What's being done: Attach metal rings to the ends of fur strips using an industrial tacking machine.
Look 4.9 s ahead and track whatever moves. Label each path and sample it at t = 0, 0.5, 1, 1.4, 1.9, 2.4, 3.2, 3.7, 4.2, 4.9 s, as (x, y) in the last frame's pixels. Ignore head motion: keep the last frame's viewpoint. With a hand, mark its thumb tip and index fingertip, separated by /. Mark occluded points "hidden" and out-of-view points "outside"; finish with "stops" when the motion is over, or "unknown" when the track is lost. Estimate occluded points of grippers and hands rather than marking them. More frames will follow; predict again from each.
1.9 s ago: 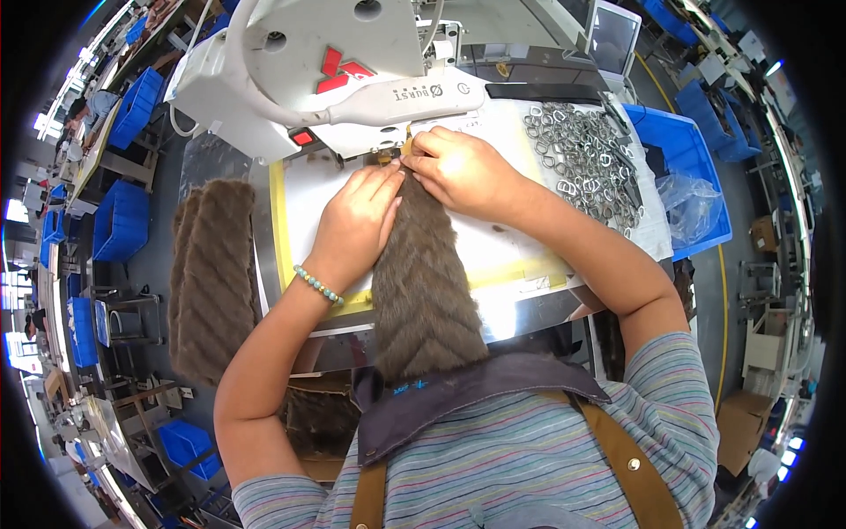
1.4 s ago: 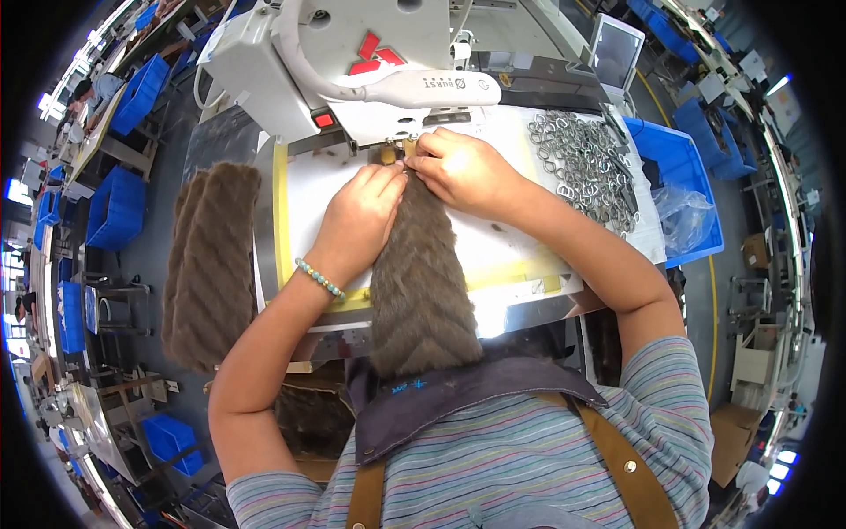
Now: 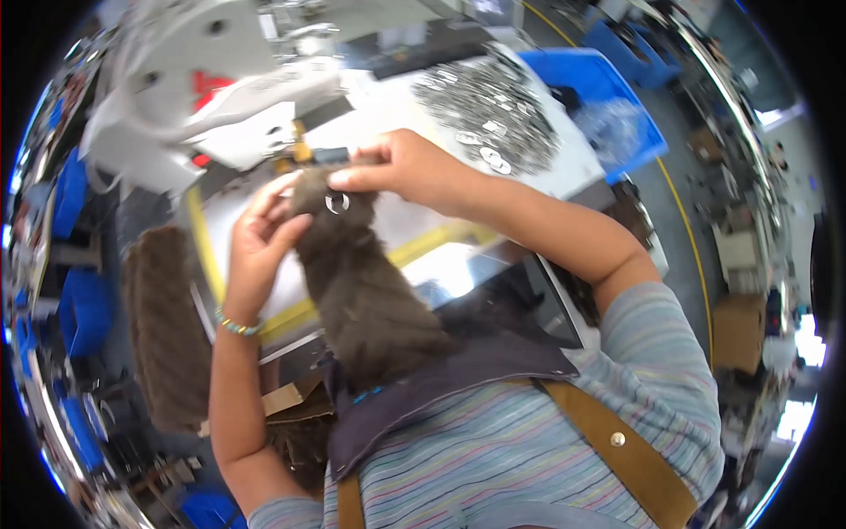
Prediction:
brown fur strip: (360, 284) (711, 201) (629, 260) (609, 250) (621, 242) (579, 271) (579, 271) (579, 271) (579, 271) hidden
black backing strip: hidden hidden hidden hidden hidden hidden (401, 69) (406, 64) (357, 133) (304, 161)
left hand: (305, 216)/(300, 171) (308, 224)/(314, 199) (292, 224)/(301, 203) (287, 226)/(294, 207) (317, 241)/(324, 219) (326, 236)/(331, 217) (325, 235)/(332, 214) (328, 231)/(333, 212) (331, 233)/(334, 216) (308, 211)/(291, 179)
right hand: (330, 188)/(357, 194) (807, 217)/(804, 201) (678, 208)/(679, 222) (634, 218)/(659, 212) (586, 247)/(592, 227) (530, 77)/(521, 72) (400, 64)/(406, 61) (411, 52)/(415, 49) (379, 155)/(361, 145) (326, 156)/(313, 136)

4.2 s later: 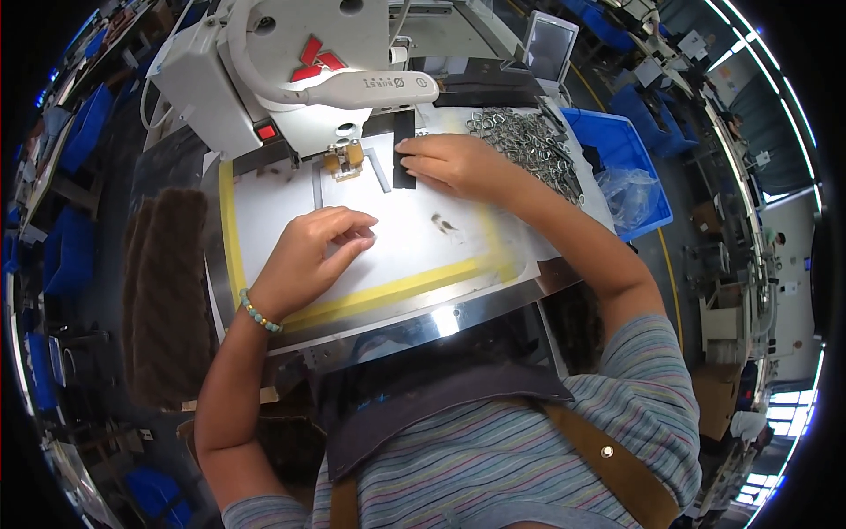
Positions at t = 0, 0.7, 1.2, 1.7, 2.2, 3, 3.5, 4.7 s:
brown fur strip: (172, 294) (172, 294) (172, 294) (172, 294) (172, 294) (187, 286) (245, 279) (358, 301)
black backing strip: (404, 151) (346, 164) stops
left hand: (366, 241)/(371, 225) (342, 214)/(332, 178) (351, 215)/(341, 171) (354, 217)/(338, 173) (352, 217)/(337, 173) (156, 258)/(146, 258) (202, 272)/(191, 209) (337, 299)/(331, 273)
right hand: (421, 177)/(407, 163) (370, 165)/(360, 142) (371, 171)/(359, 145) (373, 170)/(359, 145) (380, 200)/(360, 166) (383, 198)/(366, 161) (395, 186)/(379, 153) (383, 265)/(370, 242)

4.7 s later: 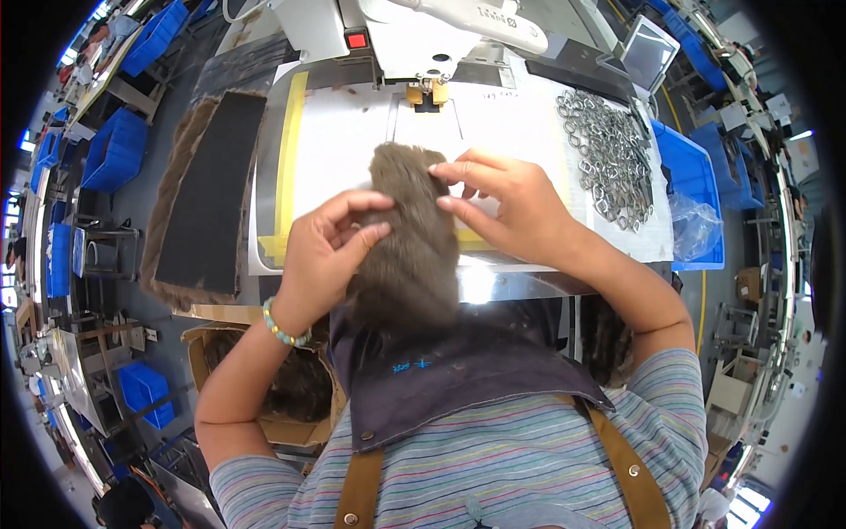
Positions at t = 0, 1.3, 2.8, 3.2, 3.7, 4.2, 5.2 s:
brown fur strip: (410, 238) (435, 217) (436, 217) (436, 215) stops
left hand: (387, 231)/(389, 203) (386, 130)/(395, 119) (404, 138)/(401, 116) (406, 141)/(402, 116) (396, 147)/(405, 126) (387, 143)/(395, 130) (391, 138)/(400, 124)
right hand: (445, 208)/(438, 182) (462, 115)/(461, 109) (457, 125)/(460, 114) (457, 127)/(461, 115) (456, 134)/(454, 120) stops

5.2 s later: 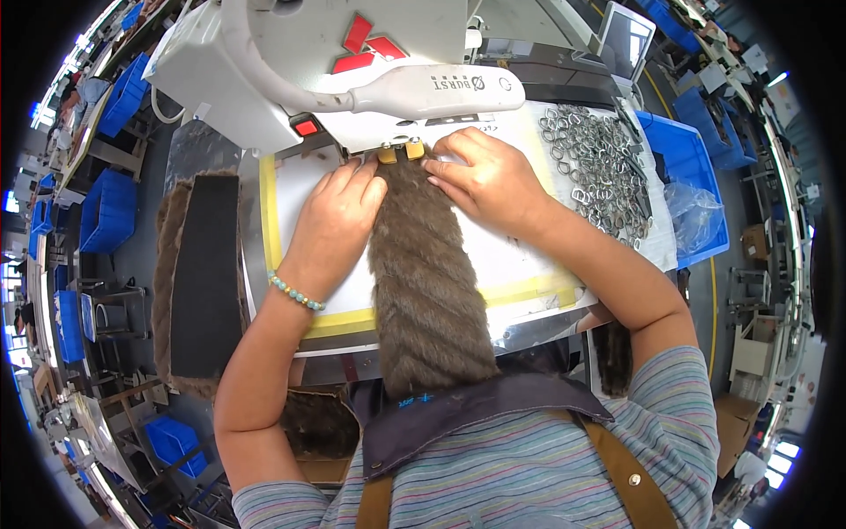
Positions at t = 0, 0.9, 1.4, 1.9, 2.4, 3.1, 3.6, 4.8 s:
brown fur strip: (427, 271) (427, 273) (426, 275) (420, 282) (426, 284) (405, 281) (382, 280) (372, 284)
clear plastic bag: (693, 217) (693, 217) (693, 217) (693, 217) (693, 217) (680, 217) (664, 215) (667, 204)
left hand: (370, 202)/(377, 186) (364, 205)/(378, 184) (367, 203)/(379, 181) (363, 190)/(387, 162) (380, 196)/(392, 177) (365, 196)/(375, 182) (344, 195)/(349, 183) (338, 194)/(342, 183)
right hand: (436, 182)/(430, 167) (454, 215)/(439, 192) (447, 218)/(435, 196) (642, 140)/(639, 119) (625, 161)/(626, 150) (675, 214)/(675, 219) (645, 203)/(645, 204) (665, 195)/(667, 189)

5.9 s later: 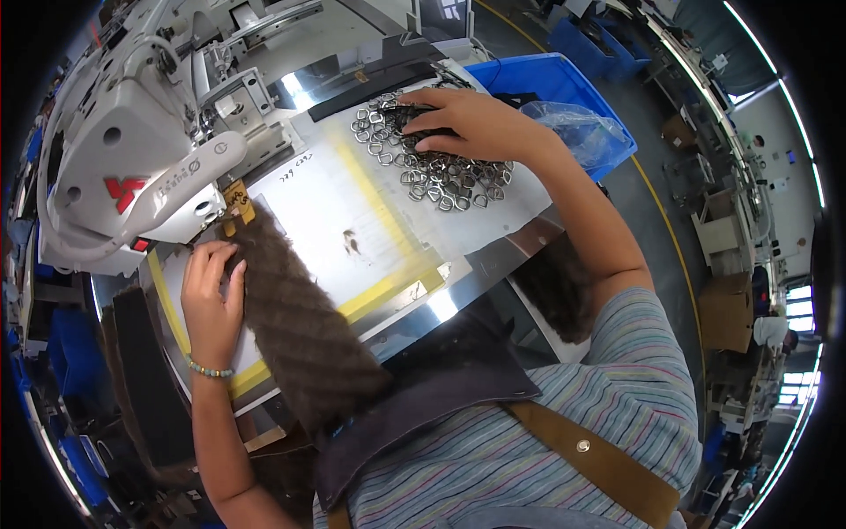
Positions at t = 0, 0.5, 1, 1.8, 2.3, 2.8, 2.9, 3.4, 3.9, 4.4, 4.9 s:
small black leather tab: hidden hidden (487, 108) hidden hidden hidden (343, 167) (261, 245) (251, 231) (249, 246) (241, 236)
silver metal ring: hidden hidden hidden (481, 195) (478, 183) (448, 160) (357, 182) (257, 248) (240, 243) (242, 245) (251, 248)
left hand: (237, 265)/(232, 252) (242, 268)/(236, 254) (247, 269)/(242, 257) (252, 271)/(247, 258) (257, 274)/(252, 262) (260, 272)/(256, 253) (261, 268)/(258, 248) (260, 260)/(260, 249) (239, 249)/(246, 244) (246, 251)/(250, 245) (253, 253)/(258, 246)
right hand: (426, 138)/(413, 125) (438, 134)/(437, 125) (464, 109)/(449, 94) (495, 199)/(496, 195) (489, 203)/(499, 204) (462, 172)/(467, 169) (379, 178)/(376, 169) (262, 244)/(262, 246) (272, 229)/(261, 224) (272, 261)/(266, 258) (265, 254)/(258, 247)

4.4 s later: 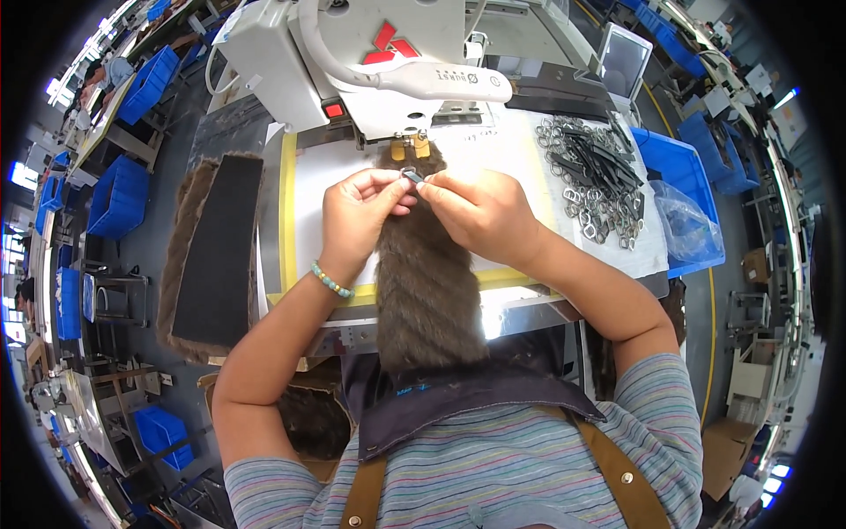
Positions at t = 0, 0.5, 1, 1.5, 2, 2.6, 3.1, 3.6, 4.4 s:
small black leather tab: (414, 177) (410, 165) (407, 154) stops
left hand: (404, 181)/(407, 178) (410, 186)/(416, 183) (410, 202)/(409, 178) stops
right hand: (436, 201)/(434, 195) (431, 192)/(429, 183) (424, 179)/(422, 169) (425, 183)/(419, 172) (419, 165)/(417, 157) (433, 175)/(416, 155) (433, 177)/(416, 155) stops

